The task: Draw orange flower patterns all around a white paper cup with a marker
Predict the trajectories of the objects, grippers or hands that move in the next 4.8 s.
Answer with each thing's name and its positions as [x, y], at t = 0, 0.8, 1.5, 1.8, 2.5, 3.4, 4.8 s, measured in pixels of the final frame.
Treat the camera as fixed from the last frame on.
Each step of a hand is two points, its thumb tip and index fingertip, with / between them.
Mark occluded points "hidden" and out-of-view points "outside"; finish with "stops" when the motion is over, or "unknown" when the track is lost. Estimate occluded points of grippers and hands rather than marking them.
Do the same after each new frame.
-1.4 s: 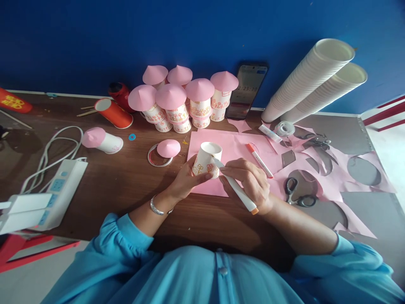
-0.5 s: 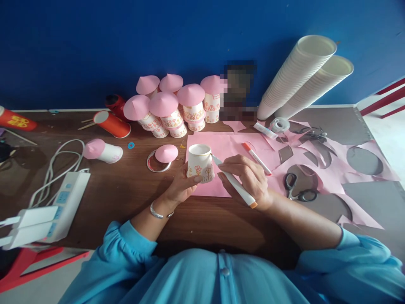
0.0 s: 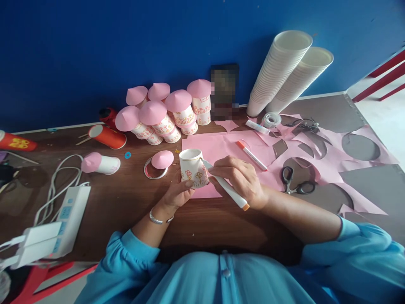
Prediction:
white marker with orange end: [227, 186] [225, 192] [219, 199] [219, 194] [217, 194] [217, 194] [227, 193]
left hand: [195, 179]/[197, 166] [194, 178]/[195, 154] [201, 179]/[200, 164] unknown
right hand: [214, 179]/[205, 173] [210, 186]/[204, 179] [207, 189]/[198, 186] [209, 185]/[199, 181] [209, 185]/[199, 182] [210, 184]/[200, 180] [213, 182]/[207, 179]

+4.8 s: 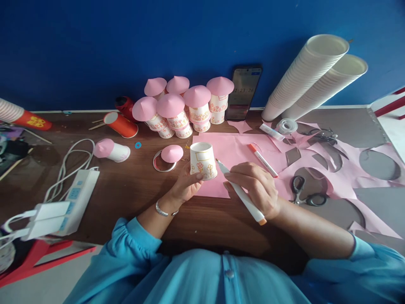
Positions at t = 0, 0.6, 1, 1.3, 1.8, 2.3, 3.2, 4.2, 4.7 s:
white marker with orange end: [242, 193] [238, 193] [235, 195] [235, 192] [236, 191] [234, 196] [233, 197] [236, 189] [252, 179]
right hand: [226, 181]/[223, 177] [225, 182]/[218, 175] [223, 185]/[216, 179] [224, 183]/[216, 177] [224, 182]/[218, 175] [223, 185]/[216, 180] [221, 185]/[214, 179] [226, 180]/[217, 171] [232, 178]/[230, 166]

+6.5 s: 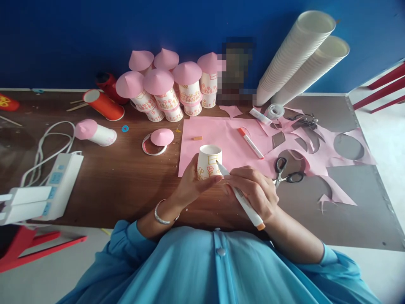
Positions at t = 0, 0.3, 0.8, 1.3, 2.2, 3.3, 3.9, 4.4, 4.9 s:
white paper cup with orange drawings: [209, 162] [208, 145] [210, 137] [210, 137] [210, 137] [210, 136] [210, 130] [209, 131] [209, 133]
white marker with orange end: [240, 196] [259, 174] [245, 165] [239, 165] [238, 163] [237, 134] [242, 135] [244, 133] [238, 138]
left hand: [225, 177]/[212, 162] [222, 161]/[211, 143] [225, 149]/[213, 136] [224, 150]/[213, 136] [224, 149]/[212, 138] [221, 154]/[209, 123] [220, 152]/[203, 128] [208, 141]/[208, 132] [220, 152]/[201, 131]
right hand: [226, 183]/[224, 179] [238, 168]/[239, 161] [229, 154]/[227, 150] [224, 155]/[222, 149] [224, 153]/[222, 147] [216, 151]/[227, 122] [213, 154]/[235, 120] [215, 154]/[237, 120] [214, 153]/[231, 123]

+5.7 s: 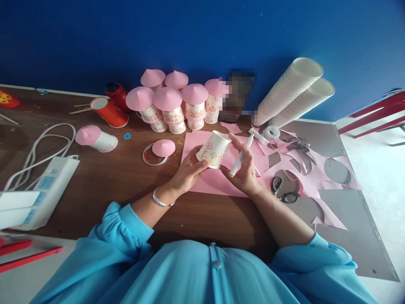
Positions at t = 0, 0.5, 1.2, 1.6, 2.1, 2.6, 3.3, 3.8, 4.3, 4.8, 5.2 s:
white paper cup with orange drawings: [213, 149] [212, 150] [207, 146] [201, 146] [205, 148] [215, 155] [220, 156] [210, 150] stops
white marker with orange end: [242, 155] [240, 158] [239, 156] [237, 157] [235, 156] [243, 154] [249, 150] [245, 151] [241, 153] [240, 153] [238, 154]
left hand: [208, 160]/[210, 148] [221, 170]/[206, 146] [215, 162]/[201, 147] [214, 161]/[198, 143] [218, 165]/[200, 145] [217, 168]/[208, 146] [215, 169]/[215, 154] [211, 167]/[212, 150] [213, 168]/[207, 148] [215, 168]/[206, 148] [217, 167]/[203, 148]
right hand: [216, 168]/[236, 142] [214, 171]/[233, 146] [214, 168]/[233, 144] [217, 167]/[227, 145] [213, 171]/[227, 145] [225, 166]/[235, 142] [235, 157]/[240, 139] [229, 157]/[234, 142] [224, 159]/[229, 144] stops

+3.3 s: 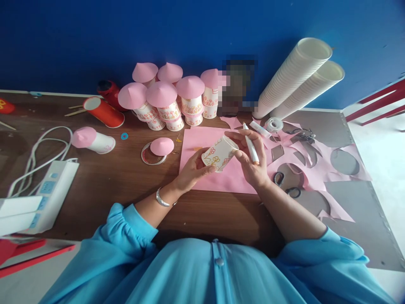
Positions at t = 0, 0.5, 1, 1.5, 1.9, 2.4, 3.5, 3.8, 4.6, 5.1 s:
white paper cup with orange drawings: [220, 153] [209, 147] [207, 146] [207, 146] [206, 147] [206, 147] [205, 145] [200, 141] [210, 149] [211, 150]
white marker with orange end: [251, 145] [246, 146] [242, 149] [240, 148] [239, 150] [238, 149] [237, 150] [237, 150] [240, 149] [241, 150]
left hand: [215, 167]/[214, 151] [211, 165]/[211, 147] [213, 165]/[207, 144] [215, 165]/[205, 145] [218, 164]/[202, 145] [218, 165]/[201, 145] [212, 162]/[205, 144] [192, 147]/[206, 145] [219, 167]/[200, 145] [215, 162]/[201, 146]
right hand: [235, 153]/[240, 134] [229, 153]/[234, 138] [224, 156]/[229, 140] [223, 155]/[228, 140] [222, 156]/[226, 141] [221, 156]/[225, 141] [222, 156]/[224, 141] [221, 155]/[224, 141] [223, 156]/[227, 140] [224, 164]/[231, 140]

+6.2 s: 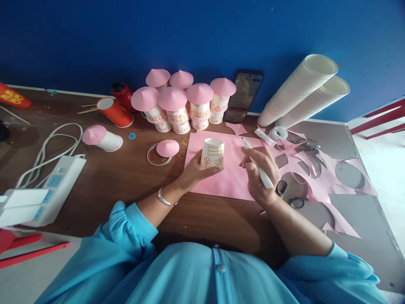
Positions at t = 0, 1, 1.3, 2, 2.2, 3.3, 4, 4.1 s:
white marker with orange end: [257, 164] [238, 164] [237, 163] [243, 187] [240, 188] [233, 189] [239, 159] [243, 156]
right hand: [248, 168]/[242, 149] [215, 173]/[227, 152] [217, 172]/[227, 150] [228, 178]/[225, 175] [227, 177]/[227, 175] [223, 183]/[217, 177] [221, 168]/[225, 151] [222, 167]/[231, 146]

